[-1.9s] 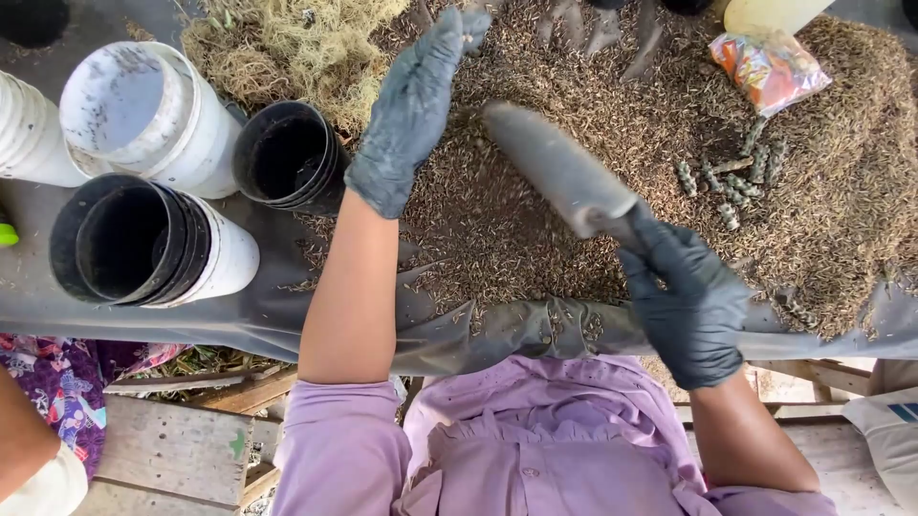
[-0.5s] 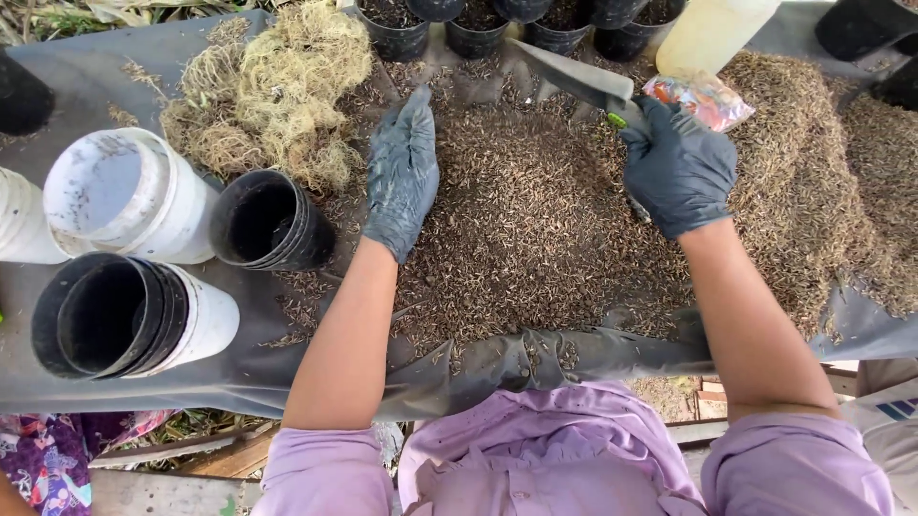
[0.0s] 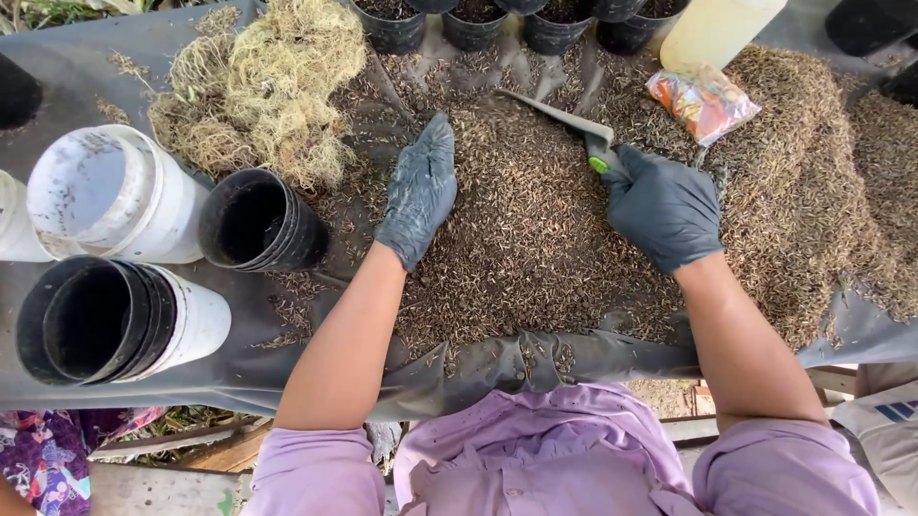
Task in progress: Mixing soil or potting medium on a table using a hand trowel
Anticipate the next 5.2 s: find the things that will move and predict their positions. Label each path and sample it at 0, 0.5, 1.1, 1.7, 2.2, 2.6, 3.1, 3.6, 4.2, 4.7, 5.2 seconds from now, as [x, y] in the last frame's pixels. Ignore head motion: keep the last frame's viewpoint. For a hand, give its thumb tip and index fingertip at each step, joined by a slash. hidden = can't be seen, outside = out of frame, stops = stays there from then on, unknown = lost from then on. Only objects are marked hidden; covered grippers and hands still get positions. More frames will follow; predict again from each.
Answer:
metal hand trowel with green-tipped handle: [585, 128] [664, 125] [668, 232] [610, 160] [591, 161] [558, 154] [548, 329] [553, 206] [672, 311] [586, 263] [541, 274]
left hand: [473, 134]/[446, 120] [413, 116]/[413, 96] [409, 109]/[415, 117] [412, 115]/[411, 108] [439, 120]/[433, 100] [389, 99]/[412, 82] [377, 98]/[402, 91] [385, 102]/[412, 88] [400, 111]/[437, 119] [390, 104]/[430, 102] [375, 98]/[373, 67]
right hand: [608, 171]/[621, 151] [660, 212]/[681, 169] [651, 309]/[676, 277] [609, 249]/[623, 200] [589, 226]/[603, 178] [578, 238]/[601, 198] [582, 329]/[560, 289] [588, 222]/[590, 202] [742, 300]/[669, 278] [641, 244]/[584, 226] [580, 269]/[565, 262]

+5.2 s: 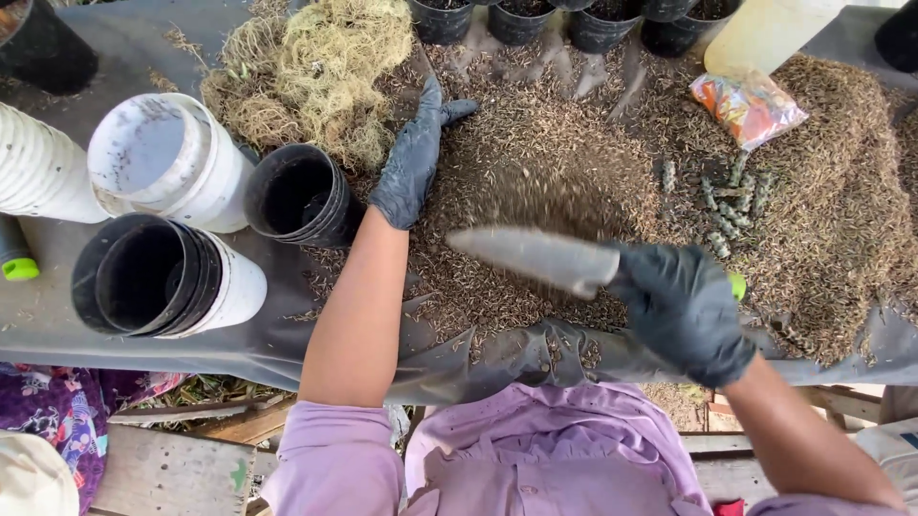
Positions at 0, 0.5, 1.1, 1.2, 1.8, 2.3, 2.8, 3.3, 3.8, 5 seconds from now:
metal hand trowel with green-tipped handle: [574, 265] [587, 224] [614, 128] [618, 129] [636, 122] [608, 120] [611, 126] [593, 152] [612, 117] [621, 115]
left hand: [422, 83]/[419, 54] [441, 75]/[458, 67] [487, 108]/[481, 105] [501, 106]/[492, 114] [486, 119]/[471, 100] [480, 117]/[462, 100] [494, 104]/[477, 100] [465, 76]/[458, 88] [434, 93]/[431, 67] [458, 110]/[455, 87]
right hand: [614, 263]/[599, 255] [632, 258]/[618, 225] [626, 174]/[640, 149] [627, 170]/[643, 144] [646, 162]/[654, 140] [609, 164]/[628, 133] [617, 163]/[631, 147] [611, 172]/[622, 132] [632, 142]/[629, 126] [640, 150]/[650, 138]

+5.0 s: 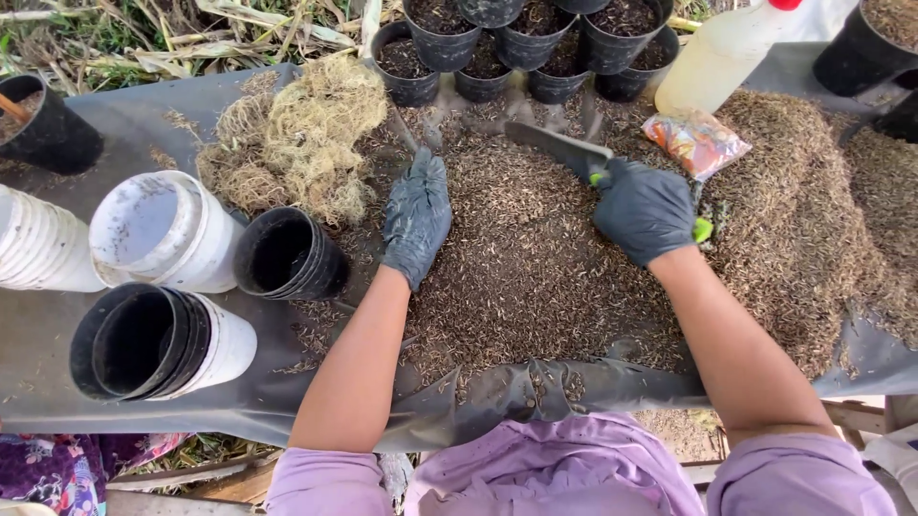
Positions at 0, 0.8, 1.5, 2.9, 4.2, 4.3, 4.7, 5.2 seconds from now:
metal hand trowel with green-tipped handle: [582, 158] [574, 232] [542, 258] [689, 346] [683, 294] [710, 288] [664, 288] [583, 213]
left hand: [434, 163]/[430, 142] [393, 143]/[415, 151] [401, 153]/[429, 152] [425, 156]/[440, 154] [427, 155]/[440, 152] [426, 156]/[441, 152] [437, 150]/[444, 151] [445, 155]/[444, 148]
right hand: [603, 189]/[612, 177] [587, 281]/[617, 245] [562, 276]/[582, 278] [772, 359]/[685, 314] [684, 370]/[698, 265] [689, 357]/[709, 270] [643, 330]/[664, 278] [579, 261]/[603, 208]

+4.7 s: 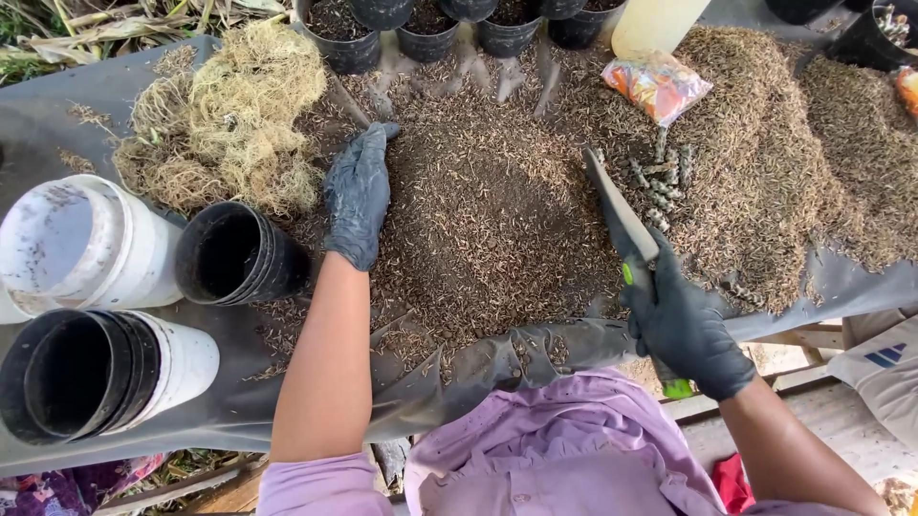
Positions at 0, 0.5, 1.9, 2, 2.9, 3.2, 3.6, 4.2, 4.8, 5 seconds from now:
metal hand trowel with green-tipped handle: [634, 244] [547, 176] [551, 103] [548, 118] [505, 80] [475, 118] [530, 88] [526, 129] [521, 109] [510, 122]
left hand: [384, 123]/[394, 124] [394, 128]/[392, 120] [381, 159]/[363, 135] [385, 146]/[371, 136] [340, 125]/[352, 105] [320, 131]/[337, 107] [340, 111]/[354, 105] [367, 126]/[400, 128] [374, 138]/[365, 116] [400, 145]/[395, 121]
right hand: [617, 288]/[634, 233] [548, 227]/[568, 168] [573, 123]/[583, 136] [558, 137]/[579, 139] [532, 90]/[532, 91] [498, 140]/[506, 145] [549, 110]/[564, 104] [545, 165]/[546, 149] [540, 143]/[536, 125] [523, 155]/[521, 129]

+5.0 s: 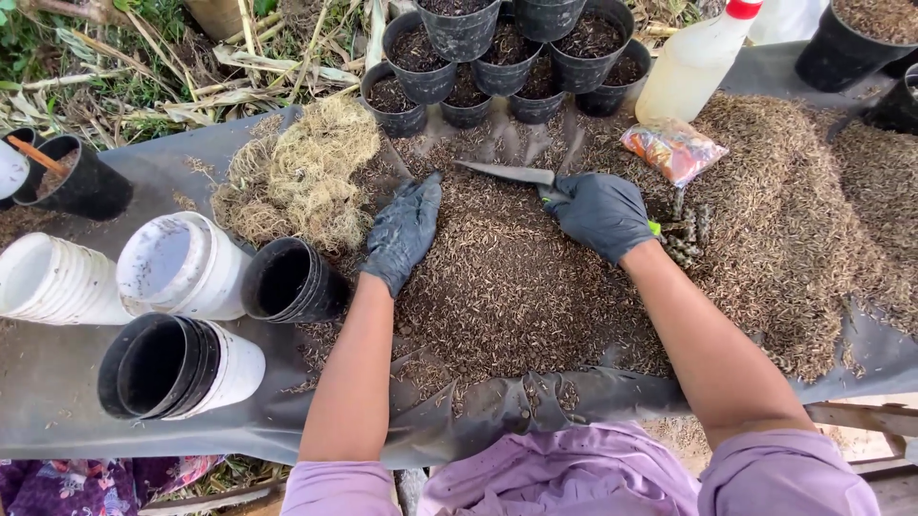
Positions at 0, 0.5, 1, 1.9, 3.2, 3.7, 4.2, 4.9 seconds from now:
metal hand trowel with green-tipped handle: [539, 178] [544, 151] [547, 152] [515, 191] [527, 182] [550, 181] [575, 147] [536, 181]
left hand: [443, 195]/[442, 174] [436, 187]/[431, 176] [440, 190]/[454, 172] [366, 201]/[386, 163] [469, 211]/[417, 168] [480, 214]/[437, 220] [457, 207]/[396, 143] [433, 189]/[433, 193]
right hand: [550, 207]/[550, 184] [538, 205]/[560, 172] [550, 177]/[564, 180] [527, 178]/[548, 154] [547, 193]/[554, 173] [562, 182]/[545, 153] [585, 162]/[597, 145] [557, 213]/[555, 198]

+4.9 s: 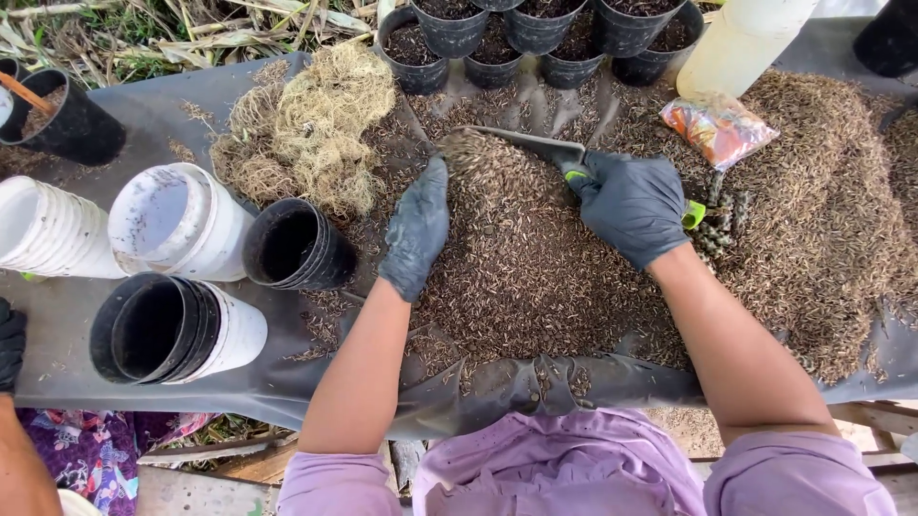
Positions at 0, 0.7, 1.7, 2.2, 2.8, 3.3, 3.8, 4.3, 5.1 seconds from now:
metal hand trowel with green-tipped handle: [562, 153] [570, 153] [528, 148] [603, 166] [604, 335] [603, 328] [575, 282] [606, 220] [630, 232]
left hand: [452, 155]/[449, 160] [473, 164]/[467, 160] [420, 169]/[403, 152] [373, 152]/[385, 133] [381, 151]/[384, 138] [384, 147]/[389, 141] [405, 147]/[422, 155] [419, 144]/[429, 148] [468, 258]/[409, 211]
right hand: [582, 190]/[581, 173] [584, 182]/[595, 168] [547, 172]/[553, 176] [605, 204]/[631, 178] [631, 336]/[621, 299] [633, 325]/[593, 302] [588, 279]/[583, 261] [632, 248]/[647, 217] [615, 280]/[637, 221]

